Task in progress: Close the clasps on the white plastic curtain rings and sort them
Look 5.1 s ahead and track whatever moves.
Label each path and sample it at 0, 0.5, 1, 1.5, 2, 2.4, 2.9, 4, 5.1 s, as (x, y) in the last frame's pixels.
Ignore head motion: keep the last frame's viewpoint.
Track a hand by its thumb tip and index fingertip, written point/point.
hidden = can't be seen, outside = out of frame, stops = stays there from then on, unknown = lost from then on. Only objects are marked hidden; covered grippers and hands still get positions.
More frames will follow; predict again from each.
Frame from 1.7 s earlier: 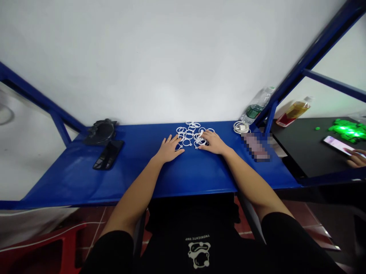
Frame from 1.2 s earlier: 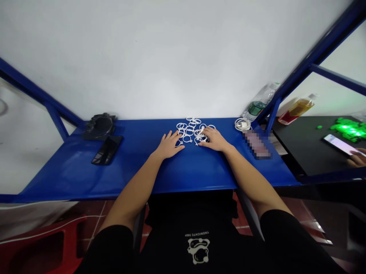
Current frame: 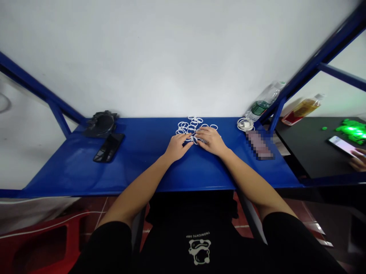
white plastic curtain ring: hidden hidden hidden (200, 134) (202, 136) (196, 137) (184, 144) (182, 151) (182, 151)
left hand: (191, 142)/(193, 134) (189, 143)/(191, 139) (191, 141)/(192, 143) (196, 136)/(195, 133) (196, 137)/(197, 137) (191, 137)/(191, 137) (182, 141)/(183, 140) (182, 139)/(180, 135) (192, 141)/(193, 142)
right hand: (197, 141)/(192, 138) (197, 140)/(193, 134) (195, 141)/(191, 138) (200, 135)/(197, 134) (198, 137)/(195, 137) (196, 137)/(193, 133) (194, 145)/(189, 142) (194, 150)/(184, 149) (196, 139)/(194, 140)

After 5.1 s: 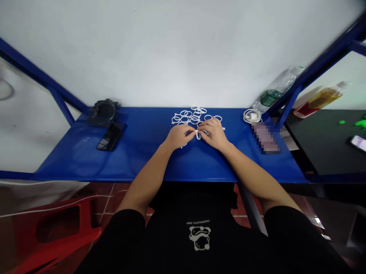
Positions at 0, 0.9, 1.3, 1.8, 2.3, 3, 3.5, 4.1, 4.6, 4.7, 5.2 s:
white plastic curtain ring: (198, 135) (199, 133) (194, 139) (187, 146) stops
white plastic curtain ring: hidden hidden (219, 127) (219, 129) (205, 127) (199, 132) (198, 135) (197, 137) (192, 145) stops
left hand: (195, 132)/(195, 133) (195, 130)/(196, 130) (192, 135)/(192, 136) (188, 140)/(192, 141) (196, 132)/(198, 127) (198, 132)/(198, 130) (198, 132)/(196, 135) (194, 132)/(193, 133) (194, 139)/(190, 140) (195, 139)/(192, 139) (198, 140)/(198, 135)
right hand: (198, 131)/(196, 132) (197, 130)/(197, 132) (220, 120)/(217, 118) (225, 130)/(224, 129) (208, 127)/(206, 126) (201, 133)/(197, 132) (201, 134)/(197, 135) (205, 130)/(200, 127) (207, 134)/(201, 132) (207, 134)/(202, 133) (206, 133)/(204, 133)

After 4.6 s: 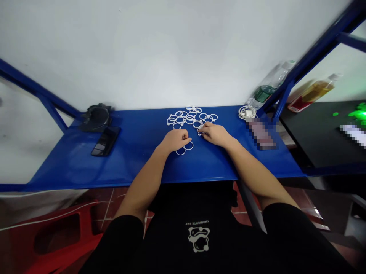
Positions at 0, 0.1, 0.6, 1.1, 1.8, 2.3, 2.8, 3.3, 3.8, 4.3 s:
white plastic curtain ring: hidden hidden (200, 128) (192, 132) (194, 134) (193, 138) (194, 142) (195, 152) stops
white plastic curtain ring: hidden hidden hidden hidden hidden hidden hidden (210, 129) (207, 131) (195, 135)
left hand: (190, 139)/(186, 141) (191, 139)/(189, 140) (194, 140)/(194, 136) (194, 136)/(194, 136) (193, 135)/(194, 137) (193, 135)/(194, 138) (191, 138)/(192, 139) (191, 135)/(193, 136) (196, 142)/(196, 140) (194, 136)/(195, 134)
right hand: (203, 134)/(197, 132) (203, 134)/(198, 133) (202, 133)/(200, 133) (198, 134)/(197, 135) (197, 135)/(196, 135) (195, 135)/(196, 136) (208, 124)/(208, 124) (209, 131)/(206, 127) (207, 133)/(204, 133) (197, 135)/(195, 135)

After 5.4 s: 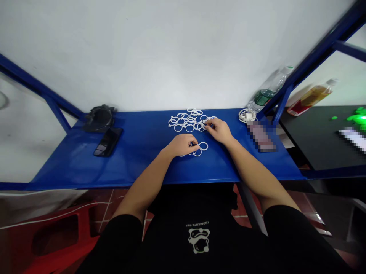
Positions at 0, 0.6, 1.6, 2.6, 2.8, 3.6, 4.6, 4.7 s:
white plastic curtain ring: (205, 126) (205, 126) (195, 130) (196, 136) (196, 137) (199, 144) stops
white plastic curtain ring: hidden hidden hidden hidden hidden (205, 128) (195, 130) (195, 131)
left hand: (199, 146)/(197, 146) (201, 151)/(201, 148) (192, 131)/(193, 130) (194, 134)/(194, 136) (193, 135)/(194, 136) (194, 138)/(194, 138) (194, 133)/(194, 134) (195, 134)/(194, 135)
right hand: (205, 126)/(204, 125) (205, 129)/(203, 128) (200, 132)/(195, 130) (197, 136)/(197, 137) (200, 130)/(200, 130) (203, 130)/(203, 129) (198, 134)/(194, 133) (198, 134)/(194, 134)

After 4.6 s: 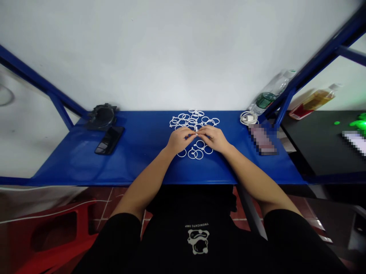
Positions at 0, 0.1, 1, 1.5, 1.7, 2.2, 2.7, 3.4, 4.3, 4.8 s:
white plastic curtain ring: (196, 131) (196, 132) (197, 137) (194, 144) (193, 147) stops
white plastic curtain ring: (215, 121) (215, 121) (215, 121) (215, 121) (215, 121) (216, 122) (203, 125) (197, 134) stops
left hand: (195, 134)/(196, 135) (196, 134)/(196, 135) (195, 134)/(195, 136) (194, 139)/(194, 141) (196, 142)/(197, 143) (198, 143)/(198, 143) (197, 139)/(198, 137) (196, 134)/(194, 138) (194, 135)/(194, 139) (192, 134)/(194, 137)
right hand: (199, 135)/(195, 134) (200, 135)/(195, 134) (199, 134)/(195, 136) (218, 123)/(215, 119) (219, 125)/(213, 118) (215, 126)/(214, 125) (206, 129)/(203, 127) (200, 135)/(196, 133) (198, 137)/(200, 138) (198, 137)/(198, 137)

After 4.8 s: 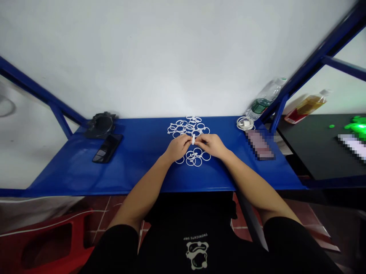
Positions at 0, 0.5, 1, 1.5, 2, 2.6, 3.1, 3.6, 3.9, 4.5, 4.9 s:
white plastic curtain ring: (193, 140) (194, 151) hidden hidden hidden hidden hidden hidden hidden hidden hidden
white plastic curtain ring: (205, 131) (205, 132) (205, 135) (194, 141) (195, 142) (196, 143) (196, 150) hidden hidden hidden hidden
white plastic curtain ring: hidden (200, 126) (200, 126) (200, 126) (200, 126) (200, 126) (202, 127) (191, 136) (191, 137) stops
left hand: (189, 141)/(191, 144) (192, 147)/(194, 150) (195, 149)/(197, 148) (193, 140)/(193, 141) (194, 142)/(193, 143) (193, 141)/(191, 144) (194, 150)/(193, 152) (193, 142)/(195, 141) (193, 141)/(193, 143) (191, 141)/(190, 143) (188, 140)/(188, 141)
right hand: (195, 143)/(196, 144) (204, 137)/(201, 132) (208, 140)/(203, 134) (197, 145)/(190, 139) (196, 142)/(194, 143) (201, 134)/(198, 134) (206, 134)/(202, 128) (196, 137)/(195, 133) (194, 140)/(194, 139) (193, 141)/(193, 135) (198, 142)/(192, 138)

